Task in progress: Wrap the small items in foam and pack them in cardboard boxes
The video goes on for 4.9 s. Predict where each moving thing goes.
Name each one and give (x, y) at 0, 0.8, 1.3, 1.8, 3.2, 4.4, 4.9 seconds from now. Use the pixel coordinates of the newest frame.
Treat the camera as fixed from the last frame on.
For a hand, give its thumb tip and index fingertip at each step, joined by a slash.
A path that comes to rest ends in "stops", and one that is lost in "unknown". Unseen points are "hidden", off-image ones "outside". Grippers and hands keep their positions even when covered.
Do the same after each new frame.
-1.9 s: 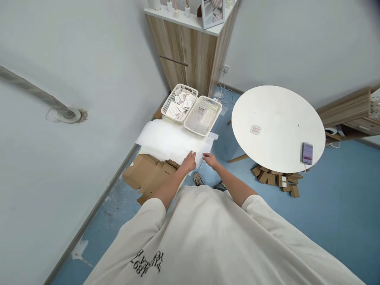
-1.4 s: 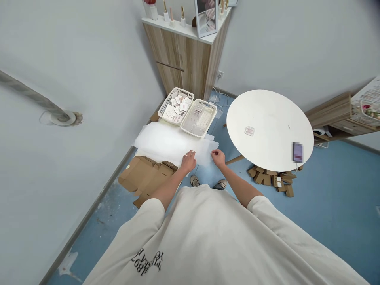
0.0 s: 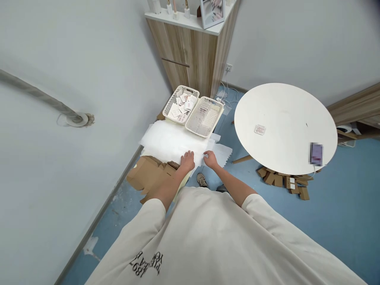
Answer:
white foam sheet: (208, 152) (211, 151) (243, 143) (266, 138) (274, 134) (279, 135) (279, 135)
small clear plastic case: (259, 130) (259, 130) (259, 130) hidden (266, 126) (286, 134) (286, 133)
left hand: (193, 162)/(193, 152) (211, 157)/(213, 148) (242, 150)/(245, 143) (261, 149)/(261, 143) (259, 134)/(261, 129) (276, 139)/(284, 133) (276, 139)/(284, 133)
right hand: (206, 157)/(204, 153) (232, 150)/(230, 147) (274, 145)/(271, 139) (296, 136)/(292, 132) (285, 152)/(280, 146) stops

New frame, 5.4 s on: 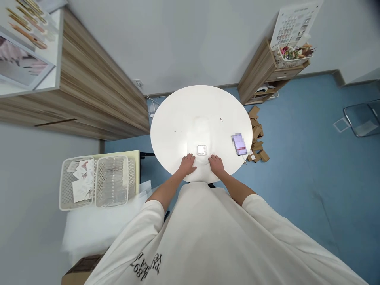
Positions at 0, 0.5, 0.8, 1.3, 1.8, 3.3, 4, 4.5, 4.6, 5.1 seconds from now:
white foam sheet: (201, 146) (202, 147) (201, 147) (200, 146) (203, 146) (198, 147) (199, 148) (197, 150) (198, 150) (194, 150)
left hand: (195, 167)/(196, 158) (193, 162)/(194, 164) (192, 158)/(193, 155) (197, 163)/(202, 157) (196, 158)/(201, 153) (195, 159)/(199, 150) (197, 160)/(201, 150) (196, 166)/(202, 158) stops
right hand: (212, 163)/(208, 161) (207, 168)/(208, 162) (210, 158)/(209, 158) (209, 152)/(209, 153) (210, 153)/(209, 148) (202, 151)/(201, 151) (208, 155)/(213, 151) (207, 155)/(212, 154) (207, 155)/(210, 154) (203, 156)/(201, 157)

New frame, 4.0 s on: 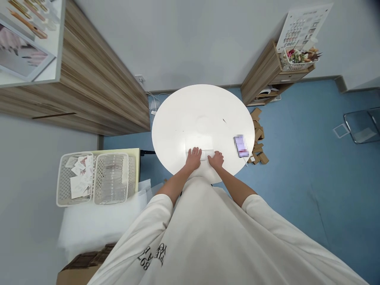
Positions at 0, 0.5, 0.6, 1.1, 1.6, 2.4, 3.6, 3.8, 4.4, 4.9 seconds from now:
left hand: (199, 161)/(202, 151) (198, 166)/(203, 159) (198, 166)/(203, 159) (195, 166)/(201, 158) (188, 161)/(185, 155) (192, 157)/(186, 154) (197, 159)/(201, 153) (197, 162)/(202, 154) (201, 166)/(202, 161) (199, 162)/(197, 154)
right hand: (210, 156)/(215, 153) (208, 156)/(214, 155) (208, 156)/(212, 156) (204, 157)/(203, 157) (202, 158)/(201, 152) (202, 158)/(201, 151) (207, 162)/(202, 156) (207, 163)/(202, 156) (206, 164)/(203, 161) (203, 155)/(203, 150)

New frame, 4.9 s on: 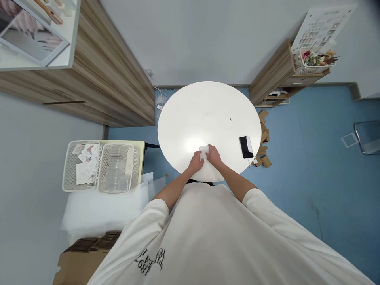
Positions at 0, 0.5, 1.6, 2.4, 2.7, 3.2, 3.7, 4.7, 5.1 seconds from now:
white foam sheet: (204, 152) (208, 153) (232, 145) stops
brown cardboard mailer box: (76, 268) (76, 268) (76, 268) (76, 268) (76, 268) (76, 268) (76, 268) (87, 272) (80, 280)
left hand: (202, 160)/(202, 152) (208, 162)/(208, 153) (230, 161)/(234, 153) (199, 163)/(200, 156) (174, 175)/(174, 167) (135, 206)/(136, 197) (137, 244)/(135, 236) outside/(103, 283) outside
right hand: (207, 153)/(208, 148) (213, 154)/(214, 151) (238, 147)/(237, 145) (219, 152)/(216, 149) (191, 159)/(188, 157) (145, 190)/(143, 189) (142, 225)/(140, 225) (107, 271)/(105, 267) (103, 275)/(98, 270)

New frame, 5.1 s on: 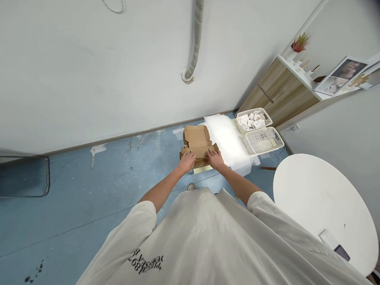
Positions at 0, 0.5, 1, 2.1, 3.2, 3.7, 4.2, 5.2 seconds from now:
brown cardboard mailer box: (198, 143) (202, 137) (245, 138) (315, 202) (307, 200) stops
left hand: (194, 159)/(196, 160) (200, 149)/(205, 148) (242, 152)/(246, 148) (305, 204)/(304, 202) (295, 204)/(299, 204) (299, 204)/(302, 205) stops
right hand: (209, 158)/(207, 153) (215, 149)/(212, 142) (255, 156)/(254, 145) (318, 222)/(313, 214) (303, 215)/(299, 213) (320, 215)/(318, 211) (325, 213)/(318, 208) (304, 212)/(312, 207)

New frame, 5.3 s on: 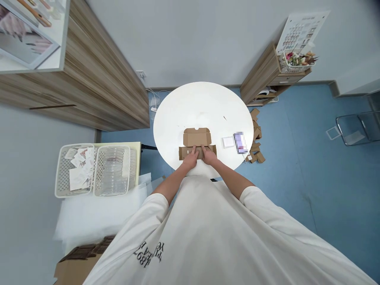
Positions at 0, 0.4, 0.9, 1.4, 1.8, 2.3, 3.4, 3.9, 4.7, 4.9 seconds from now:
left hand: (194, 161)/(199, 152) (182, 159)/(178, 147) (188, 157)/(185, 151) (192, 160)/(191, 152) (189, 162)/(190, 158) (189, 160)/(191, 153) (191, 160)/(195, 148) stops
right hand: (203, 158)/(202, 145) (203, 159)/(203, 145) (203, 159)/(202, 144) (203, 159)/(203, 144) (204, 160)/(203, 144) (204, 159)/(203, 144) (213, 157)/(217, 144) (209, 156)/(210, 147) (204, 162)/(206, 156) (204, 162)/(206, 156)

